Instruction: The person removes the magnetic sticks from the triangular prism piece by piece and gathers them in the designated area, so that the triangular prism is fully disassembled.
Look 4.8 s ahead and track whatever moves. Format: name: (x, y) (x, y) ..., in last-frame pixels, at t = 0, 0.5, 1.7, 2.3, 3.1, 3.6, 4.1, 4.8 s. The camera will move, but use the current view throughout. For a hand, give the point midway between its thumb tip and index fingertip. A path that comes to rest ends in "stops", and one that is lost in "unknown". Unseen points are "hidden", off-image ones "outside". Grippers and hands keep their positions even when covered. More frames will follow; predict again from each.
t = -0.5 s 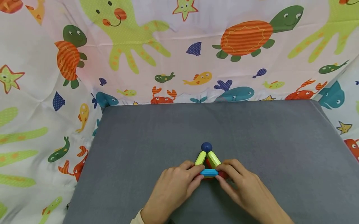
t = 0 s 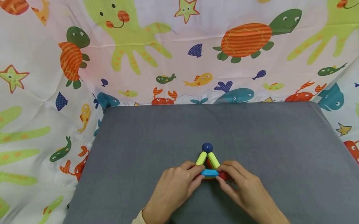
red magnetic ball: (223, 174) (222, 174) (235, 177) (252, 158) (248, 130) (247, 115) (248, 111) hidden
right hand: (218, 175) (216, 175) (227, 176) (245, 156) (244, 130) (246, 115) (246, 111) (241, 118)

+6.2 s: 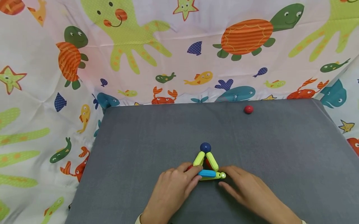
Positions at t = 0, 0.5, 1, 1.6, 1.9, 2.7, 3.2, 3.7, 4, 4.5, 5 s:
short yellow-green magnetic stick: (223, 175) (224, 177) (227, 175) (228, 176) (230, 175) (233, 152) (233, 143) (232, 117) (230, 108) (227, 110) (228, 110)
right hand: (219, 178) (220, 178) (222, 177) (224, 177) (227, 176) (232, 150) (233, 143) (233, 119) (232, 110) (228, 109) (228, 110)

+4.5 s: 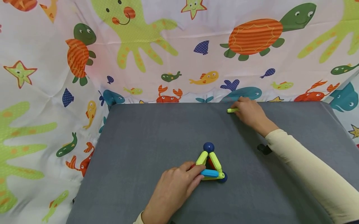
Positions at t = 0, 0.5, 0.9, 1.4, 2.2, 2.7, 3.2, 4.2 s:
short yellow-green magnetic stick: (215, 161) (215, 161) (215, 161) (215, 161) (215, 161) (216, 159) (218, 159) (223, 151)
right hand: (233, 110) (233, 110) (234, 108) (232, 131) (220, 158) (213, 157) (215, 156) (216, 151)

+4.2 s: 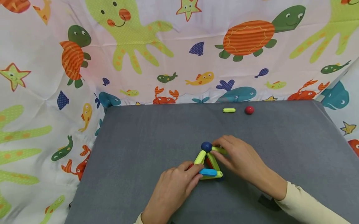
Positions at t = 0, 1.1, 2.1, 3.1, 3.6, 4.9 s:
short yellow-green magnetic stick: (219, 150) (231, 139) (229, 119) stops
right hand: (213, 151) (226, 140) (228, 120) (228, 118) (226, 126) (204, 174)

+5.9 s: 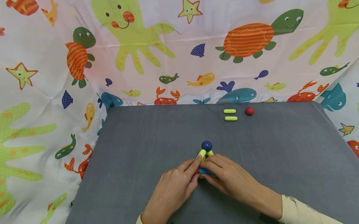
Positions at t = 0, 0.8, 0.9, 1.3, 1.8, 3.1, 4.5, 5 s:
short blue magnetic stick: (208, 171) (220, 159) (224, 152) (234, 135) (234, 131) (231, 127) stops
right hand: (201, 172) (213, 160) (217, 154) (232, 137) (233, 132) (230, 127) (213, 169) (203, 178)

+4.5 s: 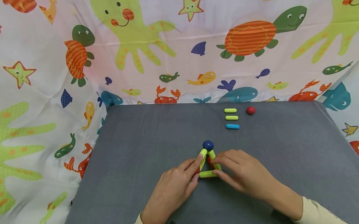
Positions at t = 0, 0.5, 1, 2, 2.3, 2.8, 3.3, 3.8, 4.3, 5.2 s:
long yellow-green magnetic stick: (211, 174) (208, 174) hidden hidden hidden (222, 169) (248, 146) (267, 133) (272, 120) (268, 110)
right hand: (213, 169) (203, 178) (203, 174) (203, 174) (203, 175) (215, 169) (242, 149) (263, 136) (268, 120) (264, 109)

